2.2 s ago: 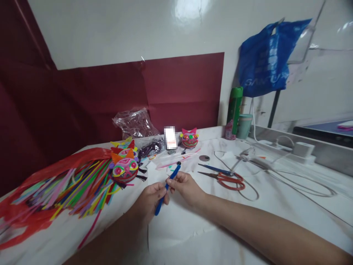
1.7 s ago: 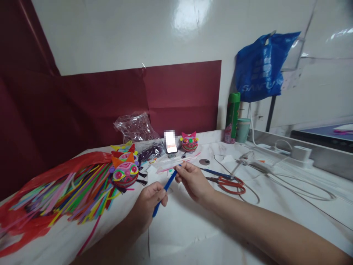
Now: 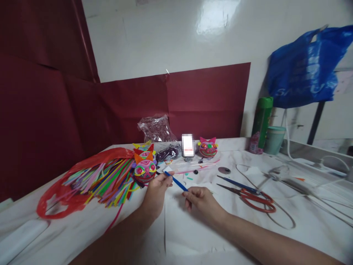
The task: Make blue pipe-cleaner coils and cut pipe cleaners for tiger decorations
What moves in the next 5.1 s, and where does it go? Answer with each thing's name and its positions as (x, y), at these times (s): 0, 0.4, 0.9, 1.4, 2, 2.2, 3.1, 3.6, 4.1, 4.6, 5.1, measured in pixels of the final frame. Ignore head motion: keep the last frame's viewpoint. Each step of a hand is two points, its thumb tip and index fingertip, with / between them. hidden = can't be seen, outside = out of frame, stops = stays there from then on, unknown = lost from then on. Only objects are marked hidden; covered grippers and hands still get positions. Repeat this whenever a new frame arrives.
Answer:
blue pipe cleaners: (179, 183) (179, 189) (175, 217) (175, 221) (175, 209) (176, 208) (173, 211) (173, 213) (171, 208) (175, 212) (178, 210)
red-handled scissors: (247, 197) (247, 197) (247, 197) (247, 197) (247, 197) (247, 197) (247, 189) (234, 171) (205, 214) (206, 214) (212, 220)
left hand: (172, 177)/(173, 172) (176, 179)/(179, 183) (189, 196)/(187, 203) (188, 195)/(188, 202) (188, 193)/(187, 201) (186, 191)/(187, 195) (184, 189)/(183, 194) (183, 193)/(182, 195) (179, 187)/(176, 188) (184, 192)/(182, 195) (186, 195)/(185, 199)
right hand: (181, 191)/(186, 205) (180, 196)/(183, 212) (186, 191)/(183, 194) (187, 188)/(186, 193) (194, 176)/(193, 183) (202, 162)/(200, 169) (247, 193)/(244, 190) (232, 168)/(229, 166) (200, 206)/(191, 220) (206, 200)/(192, 210) (208, 201)/(198, 217)

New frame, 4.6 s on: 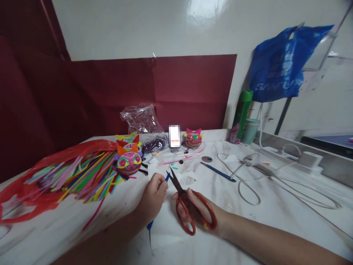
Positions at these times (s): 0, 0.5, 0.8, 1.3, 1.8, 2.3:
blue pipe cleaners: (158, 202) (161, 199) (163, 202) (149, 176) (137, 190) (159, 196)
red-handled scissors: (186, 201) (191, 206) (189, 202) (208, 168) (212, 176) (217, 178)
left hand: (167, 182)/(165, 185) (169, 185)/(167, 189) (171, 188)/(170, 193) (154, 172)/(155, 169) (151, 185)/(153, 188) (171, 193)/(174, 194)
right hand: (187, 188)/(174, 198) (189, 189)/(179, 204) (190, 190)/(179, 207) (198, 167)/(200, 171) (212, 177)/(212, 178) (192, 186)/(188, 183)

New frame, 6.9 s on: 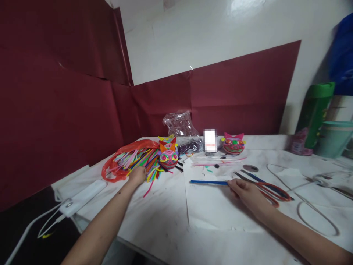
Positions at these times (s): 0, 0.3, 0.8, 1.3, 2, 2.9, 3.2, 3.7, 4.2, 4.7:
blue pipe cleaners: (213, 183) (214, 183) (214, 181) (213, 182) (211, 193) (209, 185) stops
left hand: (147, 171)/(145, 173) (154, 166)/(146, 163) (146, 162)/(144, 159) (149, 157)/(149, 155) (205, 193)/(209, 199) (198, 186)/(199, 190) (193, 183)/(195, 186) (194, 181)/(194, 186) (193, 180)/(192, 185) (190, 183)/(191, 186)
right hand: (227, 180)/(236, 194) (227, 180)/(237, 194) (228, 179)/(237, 193) (227, 179)/(237, 193) (217, 191)/(224, 202) (222, 183)/(230, 196) (225, 180)/(234, 192) (226, 184)/(221, 184) (229, 182)/(230, 189) (227, 183)/(232, 192)

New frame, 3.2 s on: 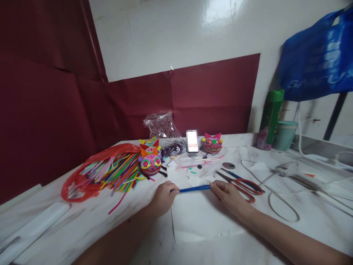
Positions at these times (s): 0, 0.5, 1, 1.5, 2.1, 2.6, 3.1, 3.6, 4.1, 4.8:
blue pipe cleaners: (194, 188) (194, 189) (194, 187) (194, 189) (132, 167) (136, 168) (136, 168) hidden hidden hidden
left hand: (177, 191)/(180, 195) (179, 190)/(179, 194) (178, 188)/(177, 193) (174, 191)/(176, 195) (130, 171)/(130, 172) (137, 175)/(135, 171) (133, 172)/(131, 170) (138, 174)/(137, 170) (135, 174)/(133, 171) (132, 172)/(130, 170)
right hand: (209, 184)/(218, 196) (210, 189)/(206, 189) (213, 186)/(214, 193) (212, 187)/(216, 196) (213, 189)/(212, 192) (212, 191)/(210, 193) stops

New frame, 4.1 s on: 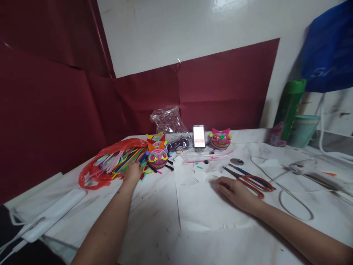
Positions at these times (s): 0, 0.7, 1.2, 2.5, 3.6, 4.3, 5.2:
blue pipe cleaners: hidden hidden hidden hidden hidden (167, 143) (217, 172)
left hand: (142, 167)/(140, 164) (140, 164)/(138, 163) (138, 161)/(135, 161) (139, 164)/(139, 164) (134, 156)/(135, 155) (162, 163)/(164, 162) (179, 171)/(180, 171)
right hand: (218, 185)/(217, 189) (218, 186)/(216, 188) (218, 186)/(215, 188) (217, 186)/(216, 190) (217, 187)/(217, 191) (217, 187)/(215, 190) (226, 166)/(225, 174)

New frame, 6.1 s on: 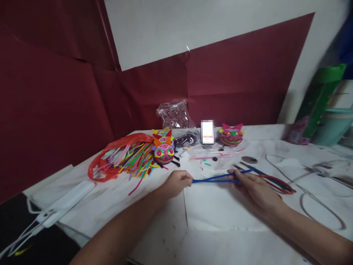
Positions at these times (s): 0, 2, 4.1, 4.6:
blue pipe cleaners: (220, 177) (143, 142) hidden hidden
left hand: (191, 181)/(193, 183) (140, 148)/(138, 148) (148, 154)/(147, 152) (139, 156)/(137, 156)
right hand: (234, 171)/(231, 174) (235, 172)/(230, 171) (229, 176)/(225, 176) (228, 176)/(225, 176)

